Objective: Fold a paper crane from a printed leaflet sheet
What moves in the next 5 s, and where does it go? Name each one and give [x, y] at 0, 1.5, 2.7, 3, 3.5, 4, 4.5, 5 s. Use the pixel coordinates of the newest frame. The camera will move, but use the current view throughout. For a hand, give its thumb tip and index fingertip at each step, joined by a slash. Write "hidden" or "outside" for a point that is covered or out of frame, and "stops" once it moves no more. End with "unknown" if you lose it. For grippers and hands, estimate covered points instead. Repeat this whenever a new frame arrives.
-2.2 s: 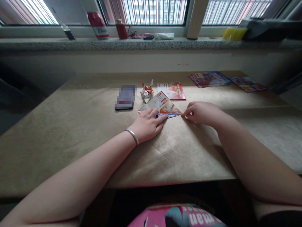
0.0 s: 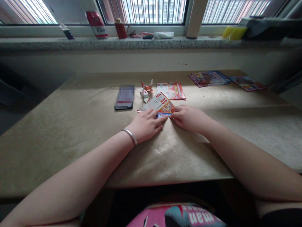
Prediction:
left hand: [163, 126]/[167, 117] [159, 120]/[157, 119] [155, 113]/[151, 114] [152, 111]/[149, 113] [151, 110]/[149, 112] [154, 111]/[152, 111] [161, 117]/[160, 119] [153, 114]/[153, 116]
right hand: [174, 119]/[172, 120] [171, 117]/[170, 117] [176, 115]/[176, 116] [180, 112]/[179, 113] [183, 109]/[182, 109] [175, 112]/[174, 115] [166, 119]/[166, 120] [172, 116]/[172, 118]

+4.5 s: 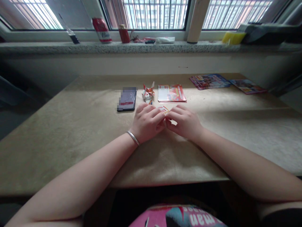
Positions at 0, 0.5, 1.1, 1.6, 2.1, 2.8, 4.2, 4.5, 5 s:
folded printed leaflet sheet: [164, 110] [164, 112] [165, 111] [166, 113] [170, 122] [166, 121] [166, 114] [166, 115] [171, 115]
left hand: [162, 119]/[162, 120] [155, 116]/[155, 118] [148, 113]/[148, 115] [156, 119]/[159, 118] [154, 121]/[158, 124] [160, 128]/[160, 114] [159, 126]/[163, 115] [156, 122]/[162, 119] [162, 131]/[167, 120]
right hand: [168, 120]/[167, 122] [174, 118]/[174, 120] [181, 115]/[180, 117] [179, 119]/[180, 120] [179, 115]/[173, 113] [177, 119]/[172, 119] [180, 121]/[174, 120] [179, 123]/[176, 125] [175, 121]/[179, 124]

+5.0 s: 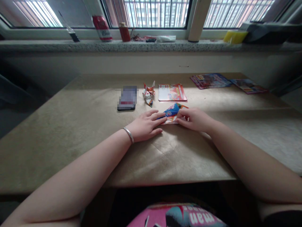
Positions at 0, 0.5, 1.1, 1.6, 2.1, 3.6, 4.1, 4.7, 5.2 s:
left hand: [162, 130]/[168, 119] [161, 127]/[166, 118] [160, 128]/[166, 121] [165, 131]/[170, 120] [165, 131]/[169, 120] [163, 128]/[168, 121] [160, 124]/[163, 123] stops
right hand: [176, 120]/[180, 123] [178, 117]/[183, 119] [179, 118]/[183, 119] [175, 117]/[177, 116] [173, 116]/[177, 117] [174, 116]/[177, 116] [174, 116]/[176, 116] [170, 117]/[174, 117] [168, 118]/[171, 118]

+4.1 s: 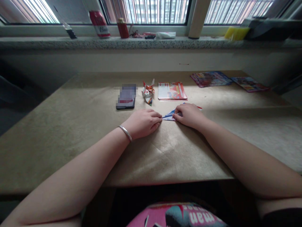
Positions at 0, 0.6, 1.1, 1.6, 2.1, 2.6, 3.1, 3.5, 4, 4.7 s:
folded printed leaflet sheet: [171, 116] [169, 116] [172, 115] [172, 115] [171, 115] [171, 109] [174, 108] [174, 109] [175, 109] [173, 108]
left hand: [160, 123]/[162, 122] [160, 124]/[166, 122] [161, 124]/[165, 122] [162, 124]/[165, 122] [156, 122]/[156, 123] [159, 124]/[164, 124] [161, 125]/[164, 124] [165, 128]/[170, 121] [166, 128]/[171, 120] [167, 128]/[173, 119]
right hand: [174, 115]/[176, 115] [170, 116]/[174, 116] [168, 116]/[171, 117] [168, 117]/[171, 118] [168, 117]/[171, 118] [165, 117]/[168, 116] [173, 113]/[177, 99] [180, 109]/[180, 101] [183, 108]/[184, 108] [175, 116]/[172, 117]

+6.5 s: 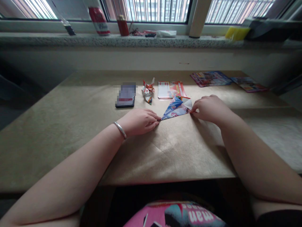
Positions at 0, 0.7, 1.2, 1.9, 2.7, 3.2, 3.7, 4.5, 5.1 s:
folded printed leaflet sheet: [177, 108] [177, 108] [177, 107] [172, 111] [164, 116] [163, 115] [165, 114] stops
left hand: [157, 123]/[159, 126] [157, 123]/[162, 124] [157, 123]/[160, 125] [157, 119]/[159, 119] [160, 116]/[160, 117] [159, 117]/[158, 117] [156, 116]/[155, 117] [163, 114]/[159, 116] [161, 113]/[159, 115]
right hand: [194, 113]/[192, 114] [195, 113]/[192, 114] [195, 107]/[195, 108] [172, 121]/[170, 114] [167, 115]/[167, 117] [166, 116]/[167, 118] [171, 114]/[171, 118] [170, 113]/[169, 114] [172, 113]/[171, 115]

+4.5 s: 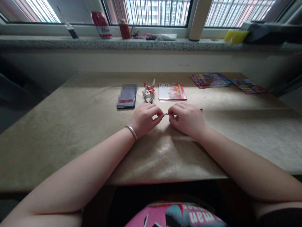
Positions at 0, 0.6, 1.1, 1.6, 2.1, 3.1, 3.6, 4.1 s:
folded printed leaflet sheet: [168, 114] [168, 114] [171, 109] [169, 108] [169, 113] [164, 121] stops
left hand: [164, 115]/[160, 117] [162, 114]/[161, 116] [153, 109]/[152, 110] [146, 107]/[144, 110] [155, 123]/[154, 124] [158, 122]/[163, 113] [159, 121]/[160, 110] [159, 119]/[161, 106]
right hand: [171, 114]/[170, 115] [173, 114]/[172, 116] [178, 111]/[177, 112] [185, 110]/[184, 110] [184, 105]/[184, 108] [176, 117]/[174, 117] [174, 118]/[175, 119] [168, 127]/[167, 116]

